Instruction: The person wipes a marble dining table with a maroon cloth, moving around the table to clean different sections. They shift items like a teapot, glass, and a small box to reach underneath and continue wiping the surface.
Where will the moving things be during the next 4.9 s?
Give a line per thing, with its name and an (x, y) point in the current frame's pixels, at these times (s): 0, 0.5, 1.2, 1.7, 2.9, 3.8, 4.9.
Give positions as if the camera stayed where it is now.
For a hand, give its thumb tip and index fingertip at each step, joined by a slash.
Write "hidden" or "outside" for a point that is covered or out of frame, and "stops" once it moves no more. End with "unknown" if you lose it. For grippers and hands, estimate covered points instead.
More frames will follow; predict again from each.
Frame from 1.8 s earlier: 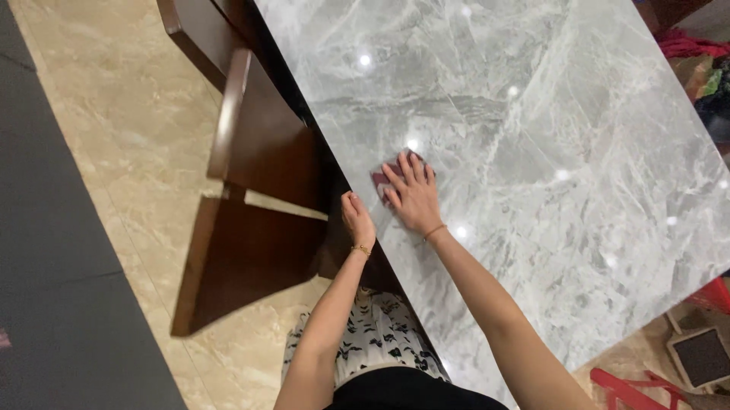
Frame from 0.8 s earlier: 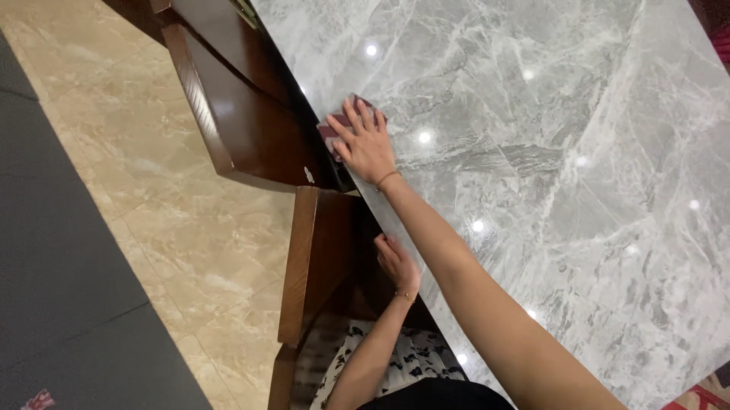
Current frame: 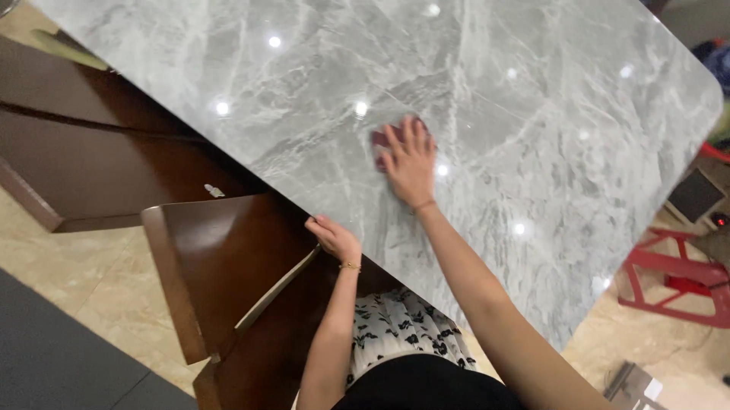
maroon zigzag cloth: (397, 145) (541, 210) (424, 164) (567, 223) (571, 275) (586, 218) (342, 284)
left hand: (318, 219)/(318, 217) (321, 219)/(318, 218) (320, 224)/(309, 221) (319, 225)/(310, 223) (311, 219)/(301, 218) (309, 219)/(299, 216) outside
right hand: (381, 155)/(384, 129) (526, 205)/(544, 189) (407, 175)/(409, 150) (549, 215)/(562, 199) (552, 269)/(567, 252) (567, 214)/(588, 199) (331, 292)/(323, 269)

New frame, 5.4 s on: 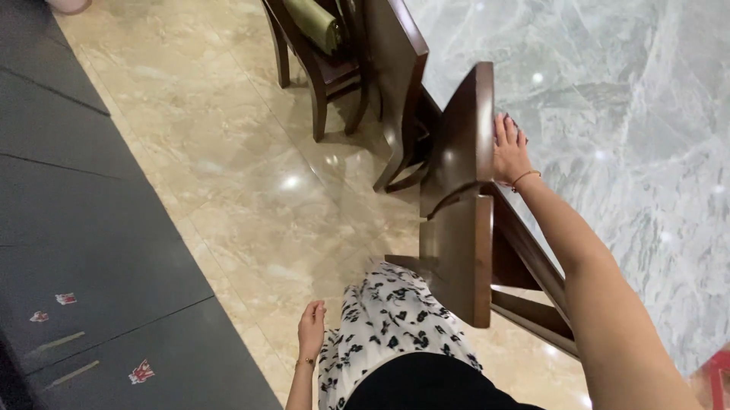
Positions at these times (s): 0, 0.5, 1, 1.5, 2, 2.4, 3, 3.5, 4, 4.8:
maroon zigzag cloth: (513, 137) (505, 112) (490, 69) (440, 18) outside outside outside outside outside outside
left hand: (320, 305)/(326, 302) (337, 231)/(345, 228) (349, 102)/(356, 103) (324, 11)/(326, 10) outside outside outside outside outside outside
right hand: (492, 154)/(487, 126) (493, 129)/(485, 109) (478, 89)/(468, 65) (430, 38)/(419, 17) outside outside outside outside outside outside

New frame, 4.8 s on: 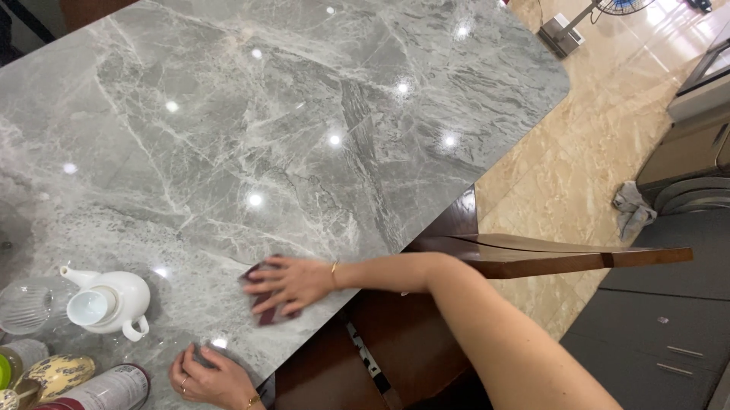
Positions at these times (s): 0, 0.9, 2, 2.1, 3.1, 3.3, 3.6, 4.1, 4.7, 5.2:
maroon zigzag cloth: (271, 292) (337, 305) (334, 339) (316, 333) (297, 323) (319, 364) (339, 385) stops
white teapot: (112, 302) (112, 302) (112, 302) (112, 302) (112, 302) (112, 302) (112, 302) outside outside outside
left hand: (200, 349)/(195, 351) (312, 376)/(300, 383) outside outside (360, 387)/outside (361, 388)/outside (366, 397)/outside (365, 403)/outside outside outside
right hand: (281, 321)/(251, 312) (347, 322)/(324, 336) (339, 343)/(324, 364) (315, 348)/(297, 359) (302, 346)/(278, 347) (325, 385)/(299, 395) outside/(277, 408) outside (242, 407)/(181, 396) outside

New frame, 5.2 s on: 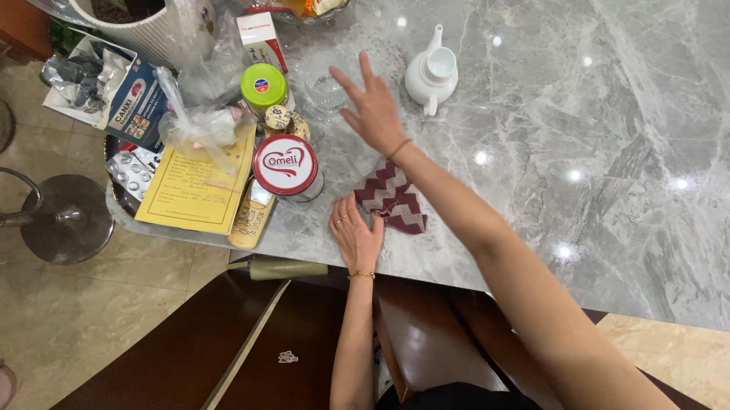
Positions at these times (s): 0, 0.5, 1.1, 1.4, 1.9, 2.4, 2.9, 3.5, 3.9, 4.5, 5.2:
maroon zigzag cloth: (392, 198) (392, 198) (392, 198) (392, 198) (361, 88) (351, 166) (359, 143) (431, 226) (363, 249) (301, 215) (265, 231)
clear ribbed glass: (324, 83) (363, 124) (466, 162) (443, 175) stops
Omeli canister with red lid: (290, 169) (290, 169) (290, 169) (290, 169) (290, 169) (290, 169) (290, 169) (345, 160) (306, 172) stops
yellow remote control: (253, 214) (253, 214) (253, 214) (253, 214) (253, 214) (253, 214) (253, 214) (253, 214) (253, 214) (243, 273) (223, 300)
left hand: (372, 215)/(352, 195) (374, 221)/(354, 197) (377, 221)/(359, 197) (371, 221)/(354, 197) (359, 220)/(349, 200) (356, 226)/(349, 209) (347, 223)/(320, 217) (373, 206)/(341, 180) (292, 255)/(251, 259) (290, 262)/(257, 274) (277, 274)/(256, 293)
right hand: (344, 105)/(334, 72) (374, 138)/(381, 129) (471, 183)/(478, 171) (419, 214)/(411, 193) (349, 112)/(343, 87) (357, 188)/(336, 176) (358, 168)/(340, 155) (435, 255)/(414, 241) (369, 276)/(347, 265) (301, 243)/(283, 227) (272, 257)/(254, 247)

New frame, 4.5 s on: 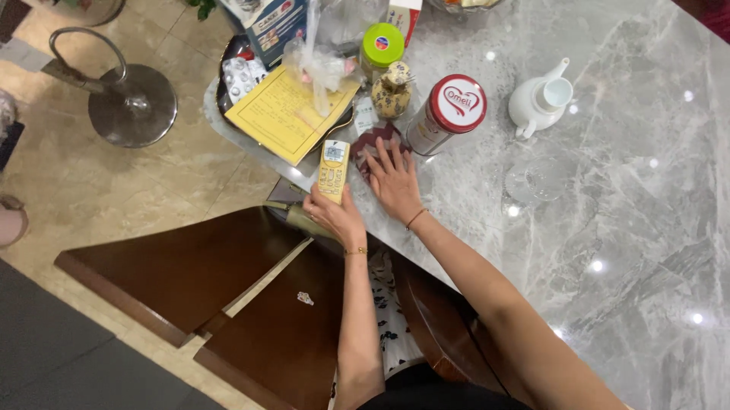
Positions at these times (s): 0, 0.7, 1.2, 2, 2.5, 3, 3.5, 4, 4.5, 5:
maroon zigzag cloth: (380, 153) (335, 150) (471, 219) (483, 236) (530, 191) (545, 199) (537, 228) (551, 241) (526, 231) (589, 338)
yellow remote control: (332, 172) (315, 185) (375, 183) (407, 193) (405, 168) stops
left hand: (348, 190)/(315, 185) (337, 195)/(306, 202) (376, 199)/(347, 186) (396, 208)/(374, 189) (356, 226)/(344, 213) (324, 222)/(323, 213) (439, 285)/(443, 265) (588, 383)/(600, 353) (537, 315)/(543, 293) (559, 324)/(558, 291)
right hand: (371, 177)/(363, 154) (334, 178)/(322, 160) (464, 242)/(457, 219) (481, 259)/(473, 245) (518, 208)/(517, 186) (512, 201)/(527, 182) (486, 232)/(489, 203) (504, 245)/(507, 217) (506, 246)/(509, 227) (566, 352)/(568, 331)

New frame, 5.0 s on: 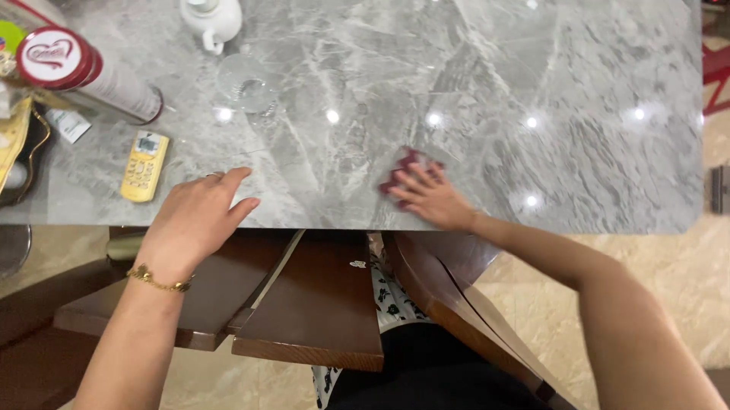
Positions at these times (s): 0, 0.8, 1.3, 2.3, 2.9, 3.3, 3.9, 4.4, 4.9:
maroon zigzag cloth: (413, 181) (502, 219) (493, 231) (506, 245) (537, 223) (559, 195) (569, 160) (590, 125) (593, 96)
left hand: (250, 202)/(246, 174) (231, 216)/(234, 192) (270, 399)/(278, 395) (507, 329)/(505, 324) (524, 244)/(520, 229) (543, 224)/(538, 206) (580, 204)/(566, 185) (612, 168)/(589, 159) (617, 182)/(592, 172)
right hand: (403, 208)/(387, 190) (487, 239)/(484, 214) (473, 244)/(476, 221) (493, 265)/(487, 245) (526, 236)/(520, 218) (548, 212)/(539, 196) (561, 178)/(551, 162) (584, 145)/(573, 131) (587, 112)/(576, 99)

